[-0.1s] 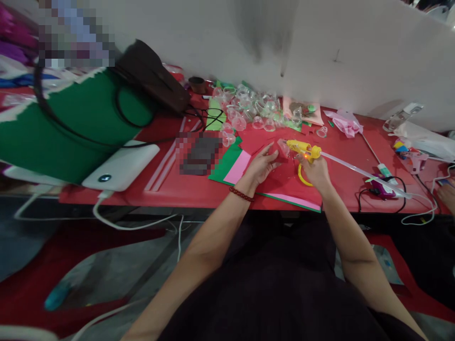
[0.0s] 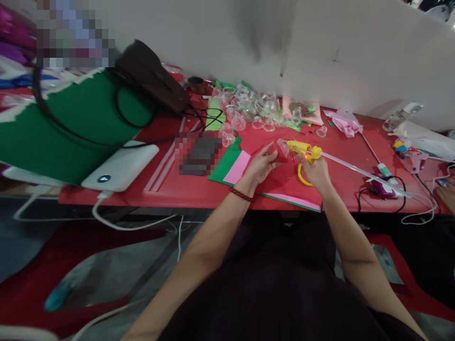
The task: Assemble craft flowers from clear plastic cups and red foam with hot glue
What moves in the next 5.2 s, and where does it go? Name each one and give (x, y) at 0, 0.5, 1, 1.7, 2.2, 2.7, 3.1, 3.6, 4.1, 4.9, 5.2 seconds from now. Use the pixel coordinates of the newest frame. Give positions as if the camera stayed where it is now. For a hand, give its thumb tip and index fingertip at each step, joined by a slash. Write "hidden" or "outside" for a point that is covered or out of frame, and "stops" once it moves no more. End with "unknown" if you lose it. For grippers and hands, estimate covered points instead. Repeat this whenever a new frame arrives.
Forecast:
yellow hot glue gun: (304, 150) (308, 153) (309, 155) (306, 162) (307, 161) (309, 158) (309, 157) (329, 140) (330, 145) (330, 152) (330, 152)
left hand: (278, 152)/(274, 140) (277, 151)/(273, 139) (276, 151)/(271, 139) (276, 150)/(273, 139) (276, 150)/(273, 140) (276, 150)/(273, 140) (276, 150)/(272, 139) (278, 151)/(274, 141) (282, 159)/(275, 138) (286, 162)/(282, 146) (286, 164)/(284, 150)
right hand: (294, 151)/(299, 161) (299, 154)/(303, 163) (301, 157)/(305, 168) (296, 163)/(298, 167) (297, 162)/(299, 168) (299, 160)/(299, 165) (300, 158)/(302, 167) (318, 140)/(321, 151) unknown

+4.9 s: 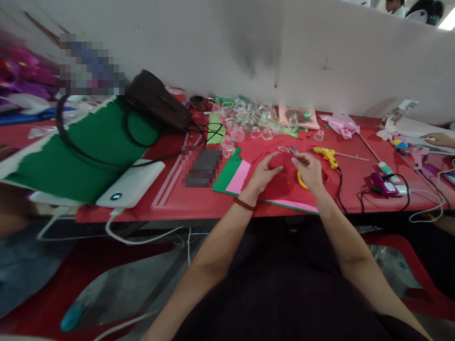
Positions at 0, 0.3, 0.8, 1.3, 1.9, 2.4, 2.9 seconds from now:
left hand: (285, 167)/(280, 153) (285, 169)/(283, 156) (285, 172)/(285, 158) (276, 165)/(283, 153) (278, 172)/(289, 157) (290, 171)/(280, 153) (284, 165)/(278, 151)
right hand: (292, 157)/(293, 158) (290, 161)/(292, 156) (289, 164)/(290, 163) (300, 155)/(297, 168) (295, 166)/(299, 167) (295, 166)/(300, 169) (306, 161)/(311, 172)

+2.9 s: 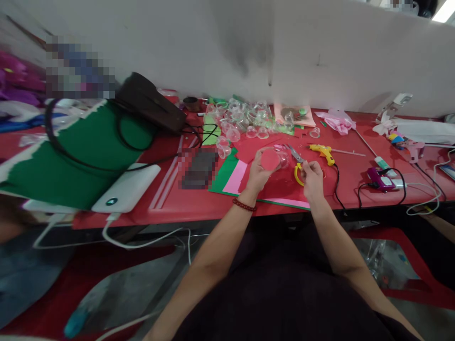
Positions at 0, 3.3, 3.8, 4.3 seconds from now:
clear plastic cup flower with red foam disc: (272, 159) (264, 147) (267, 148) (270, 149)
left hand: (280, 163)/(273, 150) (271, 152)/(263, 146) unknown

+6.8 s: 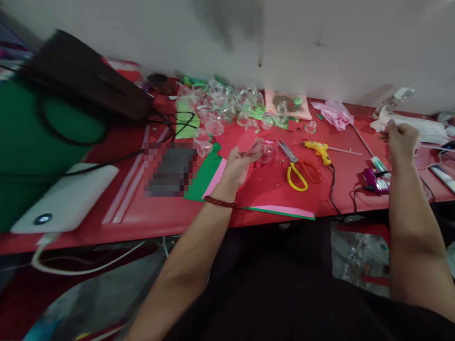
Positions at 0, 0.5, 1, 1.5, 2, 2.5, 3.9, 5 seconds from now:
clear plastic cup flower with red foam disc: (253, 145) (258, 149) (260, 155) (263, 159) (260, 163) (263, 161) (267, 157) (258, 156)
left hand: (262, 154)/(254, 143) (262, 152)/(253, 141) (267, 161)/(260, 146) (260, 154)/(256, 149) (264, 159)/(261, 150) (260, 155)/(258, 142) (262, 156)/(258, 142) (259, 150)/(254, 144)
right hand: (385, 115)/(378, 131) (262, 148)/(266, 151) (270, 150)/(272, 154) (272, 152)/(275, 156) (270, 157)/(276, 163) (271, 157)/(272, 157) (273, 151)/(280, 160) (270, 153)/(277, 162)

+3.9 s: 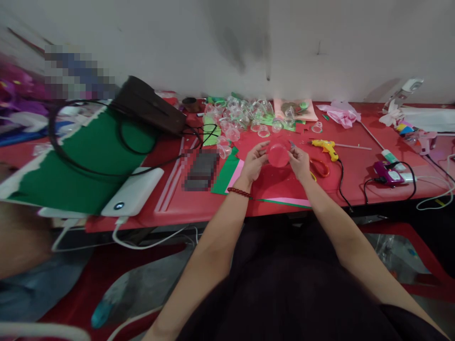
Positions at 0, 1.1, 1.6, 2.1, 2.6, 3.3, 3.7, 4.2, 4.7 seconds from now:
clear plastic cup flower with red foam disc: (278, 155) (270, 155) (273, 152) (268, 148) (273, 155) (266, 147) stops

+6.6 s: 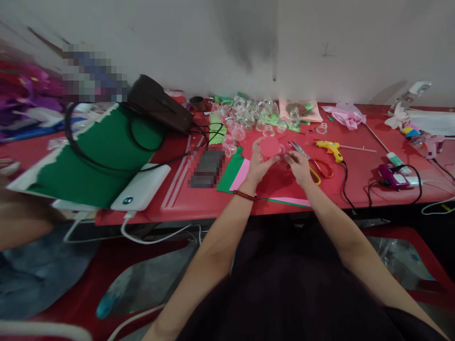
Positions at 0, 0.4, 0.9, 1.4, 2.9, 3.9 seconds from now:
clear plastic cup flower with red foam disc: (272, 148) (275, 152) (278, 158) (277, 152) (280, 153) (277, 150)

